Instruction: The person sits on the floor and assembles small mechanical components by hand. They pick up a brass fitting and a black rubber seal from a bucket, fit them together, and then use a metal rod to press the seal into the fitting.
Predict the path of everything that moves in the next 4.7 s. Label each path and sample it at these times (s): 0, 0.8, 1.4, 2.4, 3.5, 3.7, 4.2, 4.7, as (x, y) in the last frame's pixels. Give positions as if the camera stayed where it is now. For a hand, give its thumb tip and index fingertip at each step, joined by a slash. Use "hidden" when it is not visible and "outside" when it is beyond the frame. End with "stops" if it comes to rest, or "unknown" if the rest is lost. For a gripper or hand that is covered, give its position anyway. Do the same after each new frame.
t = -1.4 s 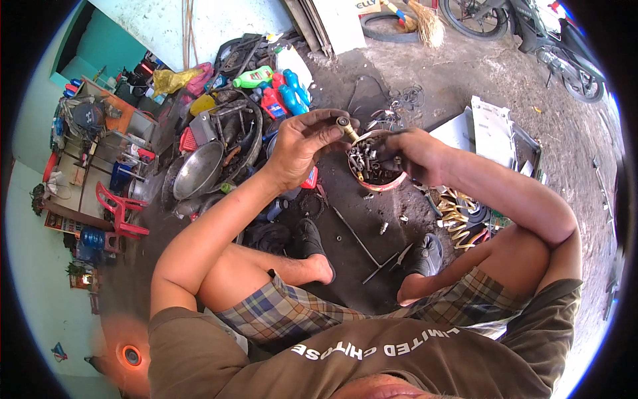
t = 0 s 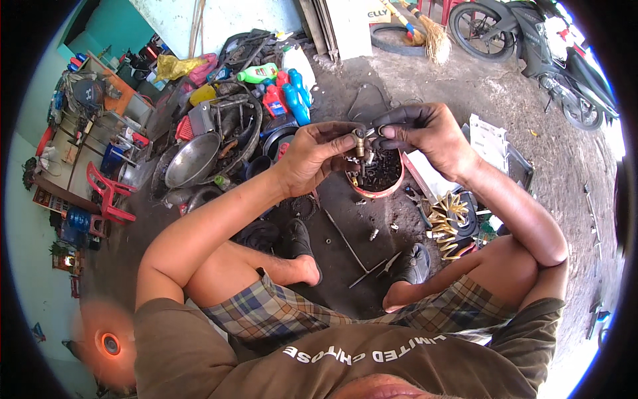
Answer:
left hand: (351, 138)/(361, 131) (353, 142)/(365, 134) (353, 144)/(363, 137) (354, 143)/(369, 137) (355, 146)/(363, 137) (357, 147)/(362, 134) (357, 141)/(353, 117) (352, 141)/(351, 126)
right hand: (385, 130)/(379, 127) (378, 152)/(383, 141) (378, 148)/(374, 133) (384, 148)/(391, 134) (384, 152)/(375, 137) (379, 148)/(378, 135) (370, 133)/(387, 129) (373, 143)/(375, 132)

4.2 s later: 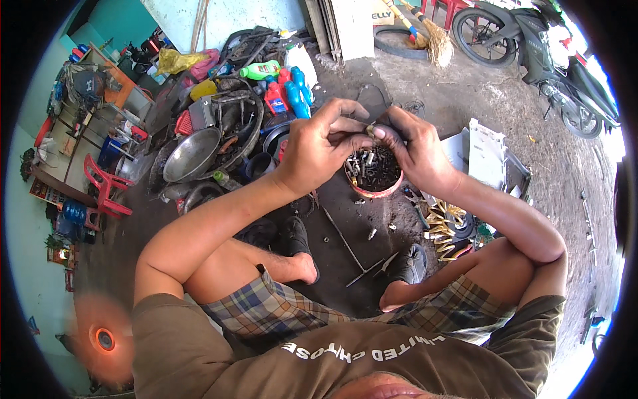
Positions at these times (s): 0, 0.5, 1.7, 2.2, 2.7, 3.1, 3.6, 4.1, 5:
left hand: (364, 140)/(360, 116) (358, 139)/(358, 125) (357, 139)/(361, 130) (358, 137)/(360, 126) (361, 138)/(365, 129) (359, 140)/(361, 128) (358, 127)/(363, 127) (361, 132)/(364, 137) (361, 124)/(367, 128)
right hand: (377, 132)/(393, 129) (379, 142)/(382, 131) (385, 147)/(383, 131) (375, 137)/(377, 129) (376, 132)/(379, 137) (373, 133)/(376, 136) (372, 123)/(363, 137) (384, 146)/(383, 131) (390, 138)/(379, 126)

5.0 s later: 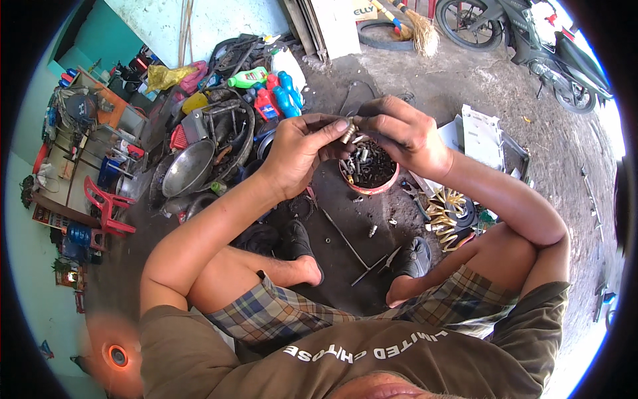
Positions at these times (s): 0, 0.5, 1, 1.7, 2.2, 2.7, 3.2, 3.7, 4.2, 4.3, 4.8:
brass fitting: (349, 131) (344, 128) (349, 117) (352, 121) (349, 137) (347, 122) (350, 128) (351, 131) (354, 129) stops
left hand: (343, 123)/(350, 126) (338, 122)/(347, 125) (343, 127)/(345, 115) (344, 130)/(346, 119) (345, 133)/(352, 129) (336, 130)/(340, 115) (343, 128)/(349, 118) (344, 134)/(347, 123) stops
right hand: (374, 134)/(361, 123) (367, 132)/(356, 119) (359, 129)/(360, 118) (362, 131)/(364, 124) (375, 137)/(364, 126) (357, 122)/(355, 124) (372, 131)/(361, 115) (366, 134)/(367, 124) (360, 118)/(357, 137) (358, 119)/(358, 131) (358, 114)/(361, 150)

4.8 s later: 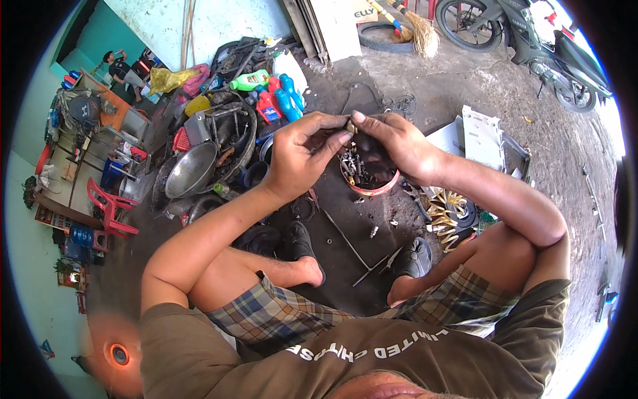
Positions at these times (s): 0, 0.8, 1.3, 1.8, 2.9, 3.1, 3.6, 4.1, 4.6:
brass fitting: (352, 127) (354, 121) (362, 121) (352, 124) (354, 146) (356, 152) (353, 150) (348, 137) (348, 134)
left hand: (344, 137)/(345, 124) (343, 130)/(348, 114) (336, 126)/(341, 112) (340, 133)/(344, 117) (343, 150)/(344, 132) (342, 155)/(345, 136) (338, 151)/(341, 133) (336, 149)/(339, 128) (336, 146)/(339, 125)
right hand: (355, 116)/(359, 150) (353, 135)/(369, 118) (354, 138)/(365, 120) (354, 137)/(354, 133) (357, 140)/(353, 155) (361, 140)/(346, 157) (356, 138)/(346, 160) (352, 148)/(349, 147) (357, 141)/(350, 129)

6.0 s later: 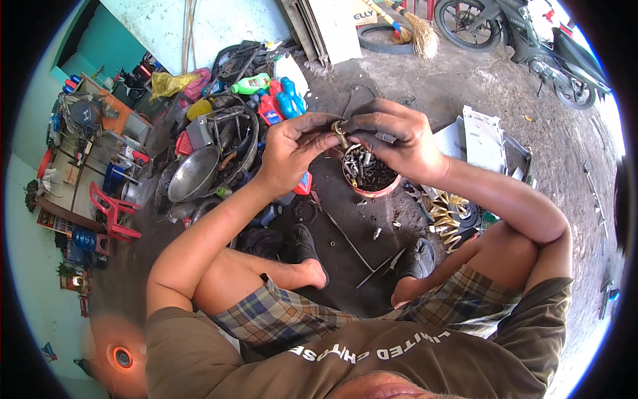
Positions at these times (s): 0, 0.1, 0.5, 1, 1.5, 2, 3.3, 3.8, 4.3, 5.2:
brass fitting: (341, 135) (340, 135) (344, 138) (345, 138) (345, 134) (320, 134) (288, 99) (283, 103) stops
T-handle socket wrench: (350, 241) (350, 241) (350, 241) (350, 241) (350, 241) (350, 241) (374, 105) (350, 126) (353, 123) (344, 139)
small silver metal tool: (385, 138) (384, 139) (386, 139) (385, 139) (387, 139) (448, 171) hidden hidden hidden hidden
left hand: (334, 138)/(340, 121) (334, 140)/(340, 122) (335, 143)/(340, 123) (338, 144)/(344, 128) (339, 138)/(346, 126) (312, 124)/(323, 134) (286, 83)/(293, 103) (281, 86)/(281, 105) (285, 87)/(281, 105) (269, 83)/(284, 104)
right hand: (360, 140)/(352, 127) (360, 141)/(352, 129) (360, 143)/(355, 128) (362, 144)/(358, 126) (360, 142)/(361, 125) (436, 182)/(439, 176) (426, 145)/(424, 137) (428, 175)/(407, 140) (432, 171)/(408, 132) (414, 184)/(401, 164)

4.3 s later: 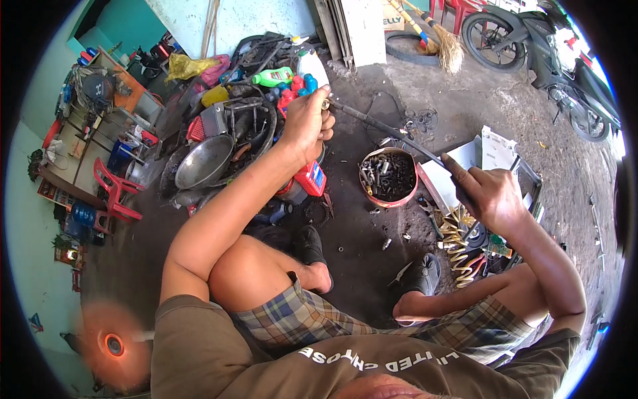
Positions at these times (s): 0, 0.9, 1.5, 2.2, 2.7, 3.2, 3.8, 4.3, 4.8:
brass fitting: (325, 104) (322, 103) (309, 98) (315, 100) (316, 98) (314, 106) (313, 105) (305, 97) hidden
T-handle socket wrench: (409, 142) (401, 158) (398, 151) (399, 149) (399, 156) (399, 171) (406, 175) (398, 165) (387, 217)
left hand: (327, 87)/(321, 105) (314, 81)/(325, 105) (301, 75)/(314, 100) (304, 79)/(316, 107) (306, 78)/(317, 102) (308, 87)/(315, 107) (305, 87)/(315, 102) (296, 81)/(310, 95) (287, 85)/(303, 93)
right hand: (461, 193)/(447, 154) (447, 205)/(436, 184) (454, 203)/(441, 168) (450, 201)/(438, 165) (450, 214)/(439, 181) (444, 220)/(433, 196) (441, 214)/(425, 208) (438, 202)/(427, 201) (412, 231)/(414, 224)

